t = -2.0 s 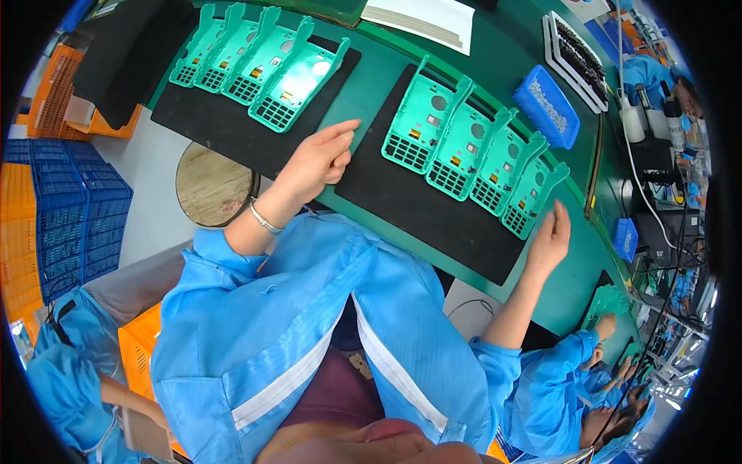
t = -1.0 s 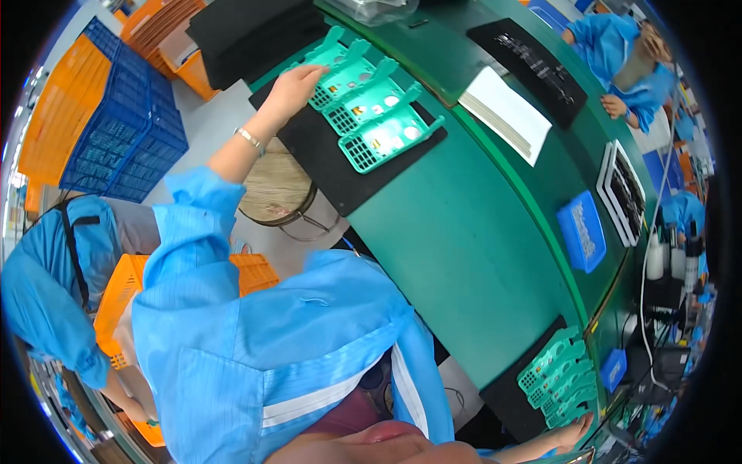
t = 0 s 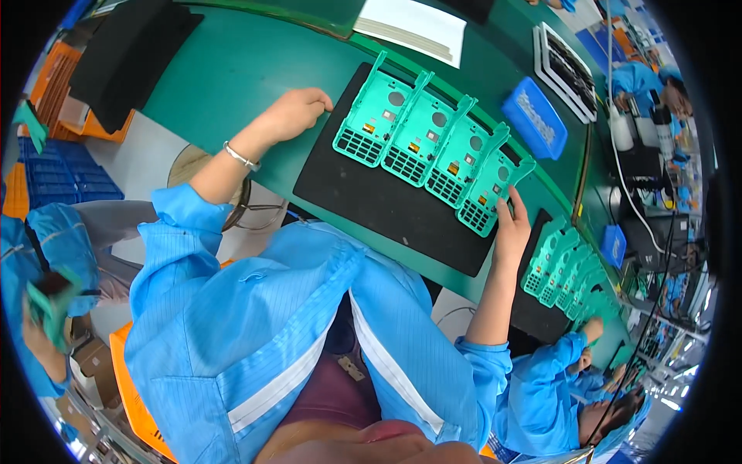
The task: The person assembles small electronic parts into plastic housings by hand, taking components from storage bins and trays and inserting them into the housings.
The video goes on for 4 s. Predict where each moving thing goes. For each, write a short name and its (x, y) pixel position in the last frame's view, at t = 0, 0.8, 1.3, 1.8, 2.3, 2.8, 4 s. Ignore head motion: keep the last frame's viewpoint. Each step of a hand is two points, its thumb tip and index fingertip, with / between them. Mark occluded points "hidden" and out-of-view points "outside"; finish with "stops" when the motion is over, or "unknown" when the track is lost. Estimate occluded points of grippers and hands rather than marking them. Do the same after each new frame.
left hand: (324, 108)/(332, 112) (415, 151)/(441, 154) (431, 165)/(452, 170) (420, 163)/(442, 164) (427, 168)/(450, 169) (425, 187)/(441, 184) (404, 187)/(419, 189)
right hand: (503, 202)/(511, 188) (425, 208)/(429, 203) (425, 213)/(426, 207) (433, 212)/(435, 205) (429, 212)/(430, 206) (488, 178)/(487, 187) (488, 171)/(486, 176)

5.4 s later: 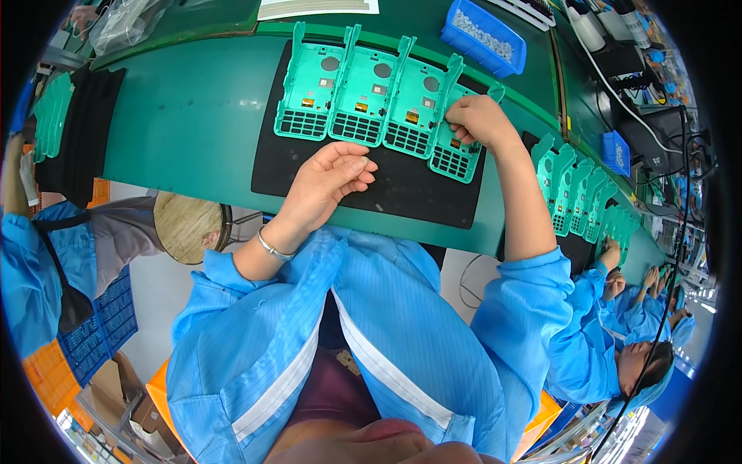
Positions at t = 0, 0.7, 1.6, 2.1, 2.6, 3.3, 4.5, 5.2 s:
left hand: (356, 159)/(367, 150) (358, 143)/(364, 140) (350, 146)/(360, 143) (355, 145)/(365, 141) (334, 146)/(357, 138) (321, 147)/(337, 139) (309, 140)/(326, 130) unknown
right hand: (449, 116)/(452, 122) (459, 142)/(447, 119) (434, 144)/(428, 127) (378, 153)/(379, 147) (408, 93)/(413, 95) (408, 104)/(408, 96) (351, 114)/(357, 114) (358, 84)/(363, 86)

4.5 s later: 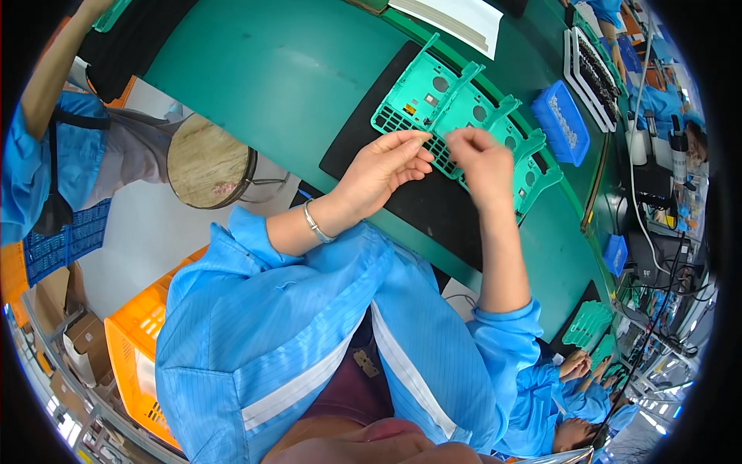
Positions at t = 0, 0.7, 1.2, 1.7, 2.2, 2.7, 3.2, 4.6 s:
black mat with four green housings: (444, 157) (444, 157) (444, 157) (447, 158) (485, 194) stops
right hand: (453, 137)/(452, 138) (458, 112)/(458, 115) (454, 115)/(453, 112) (462, 140)/(458, 116) (498, 186)/(496, 160) (447, 184)/(450, 176) (440, 178)/(442, 173) (468, 131)/(465, 139)

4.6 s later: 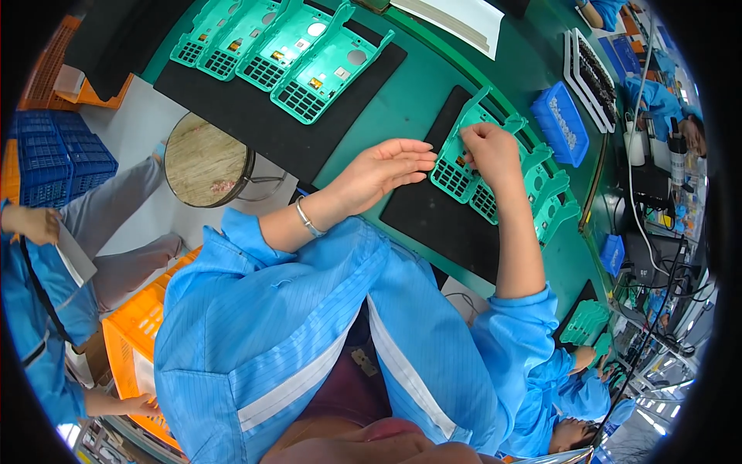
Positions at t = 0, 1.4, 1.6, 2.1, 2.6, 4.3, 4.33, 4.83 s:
black mat with four green housings: (485, 191) (485, 191) (485, 191) (495, 205) (541, 268) (522, 241) stops
left hand: (413, 159)/(428, 148) (419, 157)/(432, 151) (416, 151)/(425, 145) (428, 145)/(428, 134) (426, 125)/(428, 129) (288, 27)/(301, 35) (298, 29)/(311, 36) (413, 95)/(444, 114)
right hand: (468, 131)/(466, 140) (465, 159)/(464, 134) (516, 190)/(519, 171) (538, 248)/(538, 240) (584, 298)/(588, 294) (573, 122)/(573, 121) (571, 112)/(570, 111) (420, 141)/(415, 125)

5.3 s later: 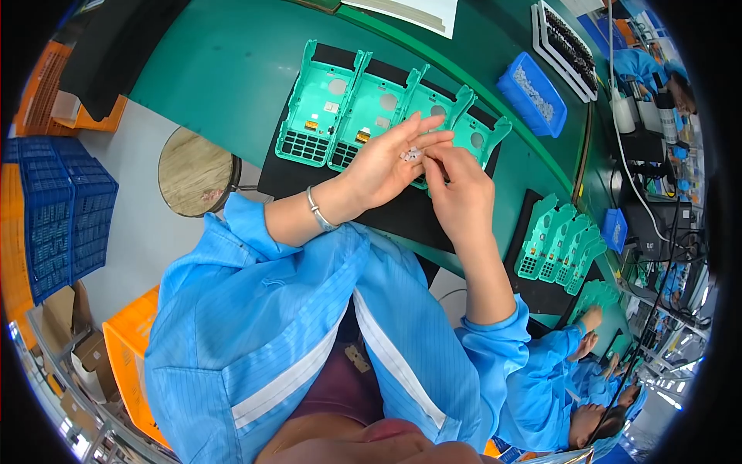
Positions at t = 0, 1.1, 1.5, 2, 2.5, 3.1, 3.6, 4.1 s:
handful of small clear plastic parts: (412, 154) (408, 164) hidden hidden hidden (376, 149) (371, 140) (340, 133)
left hand: (411, 114)/(441, 122) (412, 132)/(438, 133) (413, 146)/(431, 137) (393, 136)/(410, 133) (388, 129)/(406, 125) (377, 120)/(404, 118) (369, 111)/(396, 105) (347, 108)/(370, 96)
right hand: (429, 162)/(432, 157) (428, 163)/(432, 161) (463, 154)/(460, 159) (457, 145)/(456, 152) (456, 158)/(455, 146) (425, 164)/(425, 156) (378, 164)/(381, 159) (407, 131)/(410, 134)

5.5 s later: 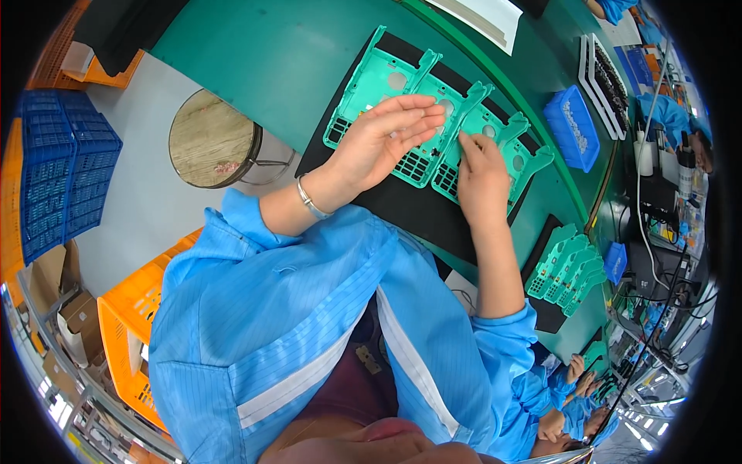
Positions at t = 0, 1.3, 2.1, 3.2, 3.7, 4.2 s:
handful of small clear plastic parts: hidden (352, 112) (345, 119) (363, 126) (356, 127) (294, 107)
left hand: (410, 109)/(429, 101) (355, 88)/(375, 77) (354, 93)/(371, 84) (359, 95)/(389, 82) (350, 97)/(379, 82) (289, 82)/(309, 70)
right hand: (466, 156)/(464, 134) (418, 112)/(420, 117) (412, 120)/(415, 114) (378, 126)/(386, 126) (372, 123)/(379, 122) (359, 94)/(363, 104)

